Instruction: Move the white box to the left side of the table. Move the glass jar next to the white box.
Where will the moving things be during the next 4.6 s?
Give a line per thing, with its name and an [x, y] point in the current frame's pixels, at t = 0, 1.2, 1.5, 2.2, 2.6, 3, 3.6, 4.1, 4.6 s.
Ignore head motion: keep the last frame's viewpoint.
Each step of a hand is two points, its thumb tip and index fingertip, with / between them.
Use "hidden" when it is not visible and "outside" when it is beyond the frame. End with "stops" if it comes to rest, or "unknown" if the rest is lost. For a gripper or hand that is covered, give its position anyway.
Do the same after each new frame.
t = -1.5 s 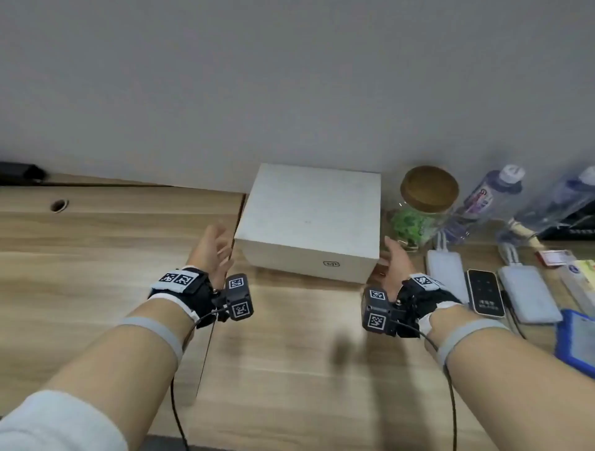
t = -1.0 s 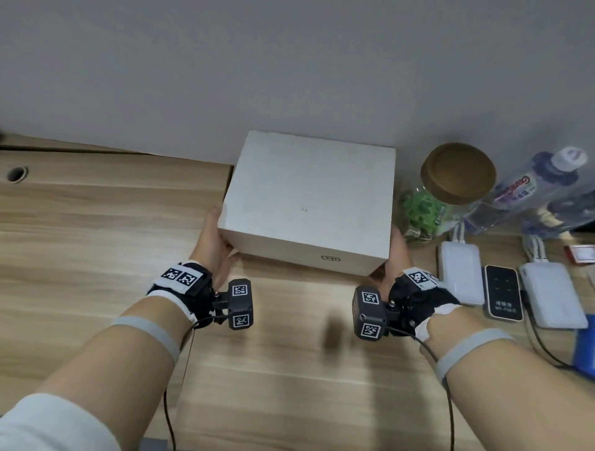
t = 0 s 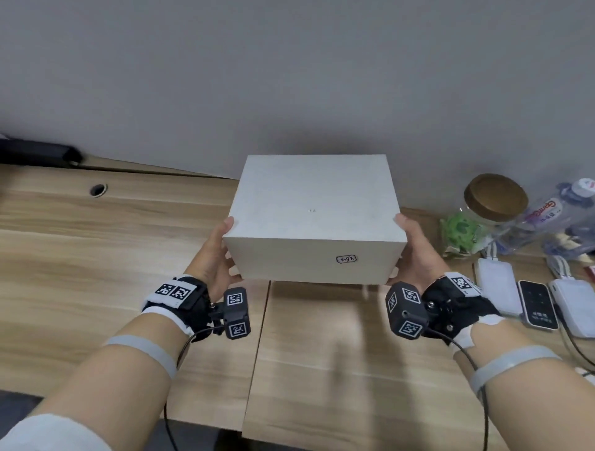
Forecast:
white cardboard box: [316, 219] outside outside outside outside outside stops
left hand: [235, 220]/[248, 228] outside outside outside outside outside [43, 181]/[69, 181] [293, 297]/[314, 296] [500, 280]/[502, 270]
right hand: [395, 216]/[376, 231] [13, 192]/[35, 208] outside/[15, 203] outside outside outside [72, 190]/[92, 186] [375, 427]/[373, 397] [588, 389]/[563, 374]

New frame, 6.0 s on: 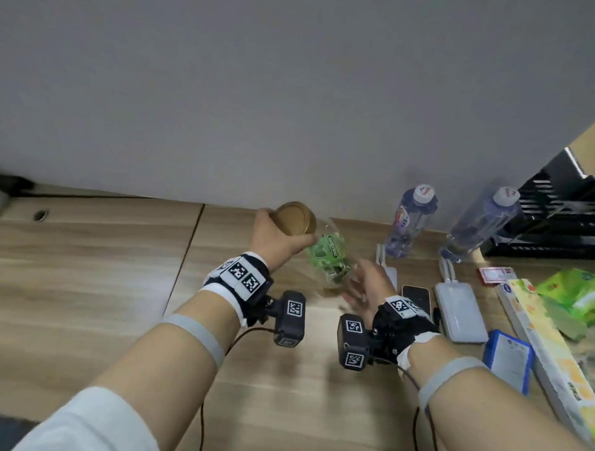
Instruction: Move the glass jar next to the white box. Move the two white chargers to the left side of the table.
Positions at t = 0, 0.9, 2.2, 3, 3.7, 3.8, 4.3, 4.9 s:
glass jar with wooden lid: [316, 244] outside outside outside outside stops
left hand: [319, 236]/[276, 212] outside outside outside outside/[11, 222] [11, 254]/[21, 247] [193, 364]/[210, 357] [351, 304]/[355, 307]
right hand: [354, 261]/[346, 261] outside outside outside outside/[17, 253] [19, 294]/[38, 284] [211, 431]/[215, 404] [421, 383]/[414, 372]

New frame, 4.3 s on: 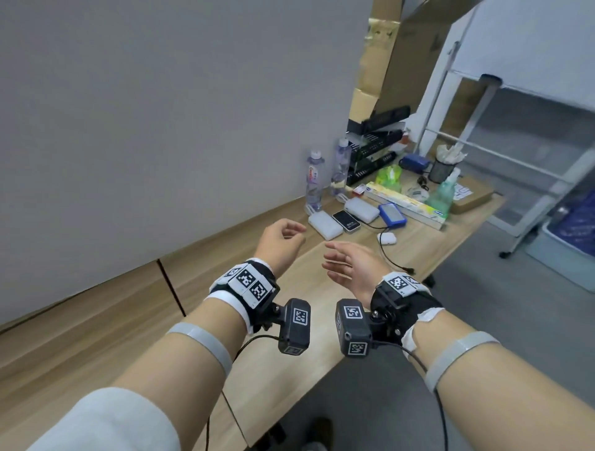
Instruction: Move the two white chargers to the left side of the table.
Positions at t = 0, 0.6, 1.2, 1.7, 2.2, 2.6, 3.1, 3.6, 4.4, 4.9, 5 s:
white charger power bank: [324, 224] [324, 224] [326, 217] [325, 220] [293, 257] [170, 384] outside outside outside outside outside
white charger power bank: [362, 209] [362, 209] [360, 204] [355, 209] [335, 211] [235, 304] outside outside outside outside outside
left hand: [302, 235]/[305, 230] [324, 211]/[326, 213] [338, 220]/[313, 224] [336, 226]/[316, 234] [301, 265]/[286, 275] [185, 380]/[169, 389] outside outside outside outside outside
right hand: [335, 245]/[325, 245] [373, 210]/[368, 212] [366, 212]/[368, 204] [351, 223]/[358, 211] [331, 221]/[339, 215] [226, 316]/[231, 307] outside outside outside outside outside

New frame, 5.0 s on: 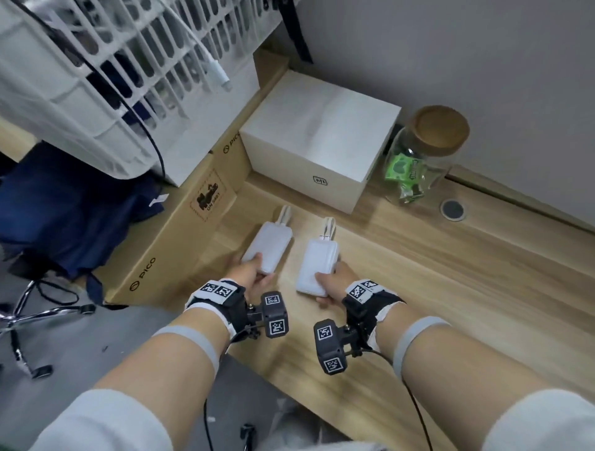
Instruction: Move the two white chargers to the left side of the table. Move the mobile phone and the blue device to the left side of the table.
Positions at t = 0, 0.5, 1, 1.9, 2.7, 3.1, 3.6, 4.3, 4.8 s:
white charger power bank: [268, 246] [251, 213] [240, 208] [244, 215] stops
white charger power bank: [317, 266] [276, 228] [267, 223] [272, 225] stops
left hand: [263, 253]/[258, 259] [244, 236]/[236, 225] [244, 233]/[244, 226] [521, 310]/[529, 312] unknown
right hand: [317, 275]/[323, 275] [271, 241]/[280, 235] [268, 230]/[272, 224] outside/[581, 332] unknown

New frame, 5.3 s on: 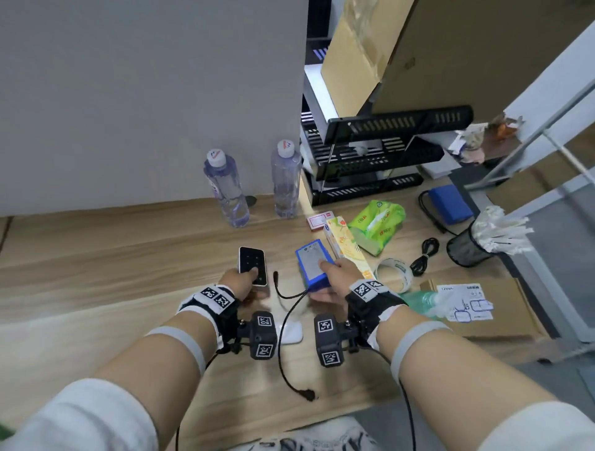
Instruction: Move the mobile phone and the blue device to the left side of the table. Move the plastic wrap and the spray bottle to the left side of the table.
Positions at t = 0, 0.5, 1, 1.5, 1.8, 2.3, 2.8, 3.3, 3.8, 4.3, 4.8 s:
black mobile phone: [252, 266] [172, 295] outside outside outside outside outside outside outside outside outside
blue device with black cable: [315, 264] [248, 263] outside outside outside outside outside outside outside outside outside
left hand: [256, 270]/[256, 281] [175, 296]/[198, 298] outside outside outside outside outside outside outside outside outside
right hand: [318, 263]/[320, 271] [248, 260]/[242, 265] outside/[3, 381] outside outside outside outside outside outside outside outside

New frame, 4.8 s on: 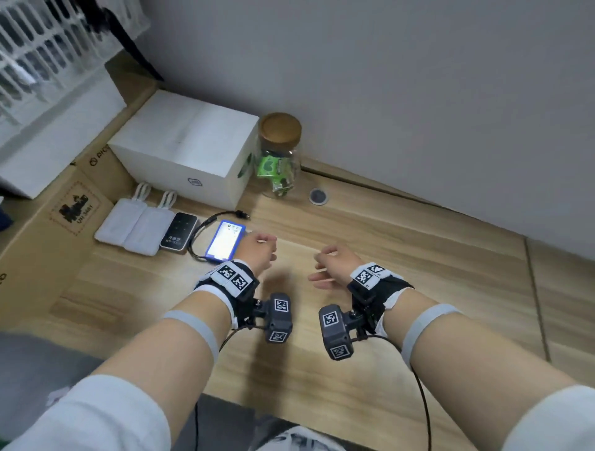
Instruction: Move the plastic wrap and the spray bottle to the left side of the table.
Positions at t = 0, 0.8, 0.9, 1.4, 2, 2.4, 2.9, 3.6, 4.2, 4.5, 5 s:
green spray bottle: hidden outside outside outside outside outside outside outside outside outside [515, 439]
left hand: [270, 243]/[277, 241] outside outside outside outside outside outside outside outside outside outside
right hand: [315, 255]/[320, 252] outside outside outside outside outside outside outside outside outside outside/[512, 427]

